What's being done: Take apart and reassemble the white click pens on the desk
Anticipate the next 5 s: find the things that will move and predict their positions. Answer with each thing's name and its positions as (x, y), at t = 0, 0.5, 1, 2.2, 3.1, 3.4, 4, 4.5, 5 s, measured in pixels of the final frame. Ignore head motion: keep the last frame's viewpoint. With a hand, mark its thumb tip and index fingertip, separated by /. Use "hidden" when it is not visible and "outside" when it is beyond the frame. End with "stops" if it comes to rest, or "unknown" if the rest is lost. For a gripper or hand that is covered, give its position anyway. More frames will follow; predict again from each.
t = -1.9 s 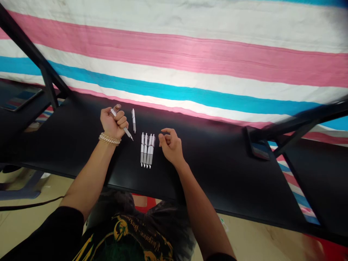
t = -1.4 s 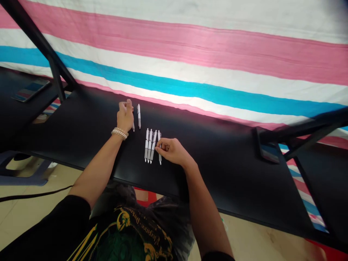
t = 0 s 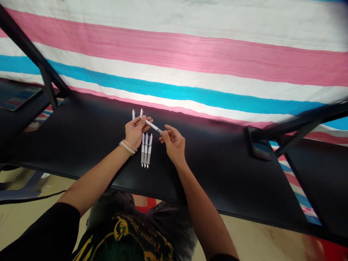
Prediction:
white click pen with grey grip: (155, 128) (155, 127) (155, 128) (158, 131) (155, 127) (155, 127) (153, 125) (154, 126) (141, 133)
left hand: (146, 116)/(147, 117) (147, 116)/(146, 118) (147, 116)/(147, 117) (152, 119)/(151, 120) (146, 115)/(146, 117) (146, 114)/(145, 115) (145, 113)/(145, 115) (145, 114)/(143, 113) (134, 111)/(138, 117)
right hand: (163, 132)/(161, 128) (163, 132)/(161, 128) (160, 134)/(166, 121) (160, 135)/(161, 130) (163, 133)/(161, 132) (162, 133)/(160, 133) (161, 134)/(161, 130) (162, 133)/(160, 131) (148, 148)/(147, 141)

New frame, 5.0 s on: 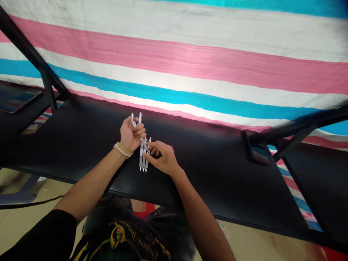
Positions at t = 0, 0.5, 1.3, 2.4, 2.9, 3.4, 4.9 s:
white click pen with grey grip: (141, 137) (137, 136) (118, 125) (128, 125) (135, 129) (136, 119) (136, 119)
white click pen with grey grip: (148, 156) (148, 156) (148, 156) (151, 154) (156, 144) (156, 137) (155, 132)
left hand: (134, 115)/(138, 121) (131, 115)/(134, 120) (98, 105)/(109, 114) (113, 105)/(121, 108) (140, 118)/(138, 116) (154, 127)/(155, 126) (147, 121)/(148, 123)
right hand: (147, 152)/(147, 145) (155, 143)/(155, 143) (151, 149)/(151, 145) (149, 156)/(150, 157) (155, 148)/(155, 143) (159, 142)/(161, 139) (162, 136)/(161, 134)

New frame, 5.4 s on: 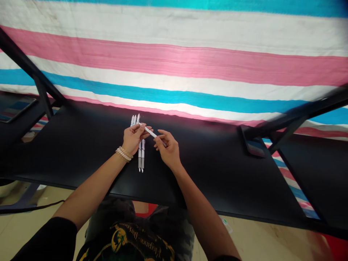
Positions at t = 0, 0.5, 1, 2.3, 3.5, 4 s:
white click pen with grey grip: (153, 135) (147, 128) (159, 135) (130, 135) (129, 127) (129, 127)
left hand: (145, 124)/(147, 125) (137, 119)/(139, 122) (146, 124)/(147, 126) (127, 114)/(133, 121) (111, 109)/(116, 109) (123, 113)/(122, 114)
right hand: (157, 138)/(157, 130) (163, 136)/(160, 133) (161, 139)/(158, 132) (156, 140)/(161, 131) (146, 161)/(147, 161) (149, 161)/(149, 161)

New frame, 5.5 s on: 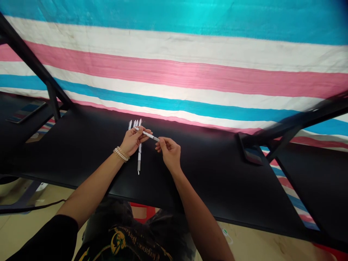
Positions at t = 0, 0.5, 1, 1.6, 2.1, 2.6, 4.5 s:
white click pen with grey grip: (151, 136) (151, 138) (141, 129) (151, 137) (151, 138) (151, 138) (127, 127)
white click pen with grey grip: (139, 157) (139, 157) (139, 157) (139, 157) (139, 157) (139, 157) (145, 151)
left hand: (144, 127)/(145, 130) (146, 128)/(146, 130) (135, 122)/(137, 124) (146, 128)/(145, 130) (145, 127)/(146, 131) (146, 128)/(147, 132) (114, 114)/(119, 114)
right hand: (159, 140)/(158, 137) (156, 143)/(159, 132) (164, 140)/(160, 137) (160, 143)/(164, 133) (158, 143)/(164, 133) (159, 142)/(164, 136) (147, 163)/(146, 163)

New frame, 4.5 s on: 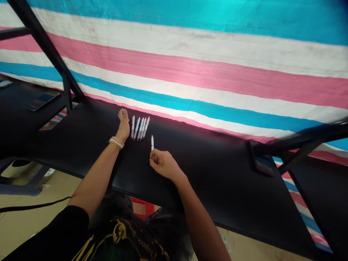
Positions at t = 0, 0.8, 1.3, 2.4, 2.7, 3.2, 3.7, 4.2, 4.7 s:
white click pen with grey grip: (152, 149) (161, 136) (161, 134) (162, 135) (161, 135) (160, 134) (161, 136) (151, 126) (158, 133)
left hand: (125, 109)/(129, 110) (155, 126)/(155, 127) (154, 125)/(153, 127) (155, 126)/(154, 128) (155, 125)/(155, 128) (155, 125)/(154, 128) (156, 126)/(156, 129) (146, 118)/(147, 122) (153, 124)/(152, 127)
right hand: (152, 160)/(152, 160) (171, 137)/(164, 140) (170, 139)/(169, 134) (170, 140)/(170, 139) (170, 140)/(168, 140) (169, 140)/(166, 139) (164, 142)/(167, 132) (172, 139)/(167, 135) (169, 141)/(164, 136)

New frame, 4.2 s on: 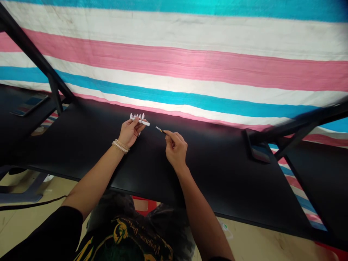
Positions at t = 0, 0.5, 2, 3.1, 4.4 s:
white click pen with grey grip: (145, 123) (153, 130) (155, 133) (138, 136) (127, 129)
left hand: (139, 116)/(141, 119) (147, 121)/(147, 124) (150, 123)/(150, 126) (127, 116)/(132, 123) (132, 117)/(130, 111)
right hand: (167, 135)/(163, 131) (164, 137)/(160, 133) (164, 137)/(168, 130) (161, 139)/(163, 133) (160, 141)/(158, 140)

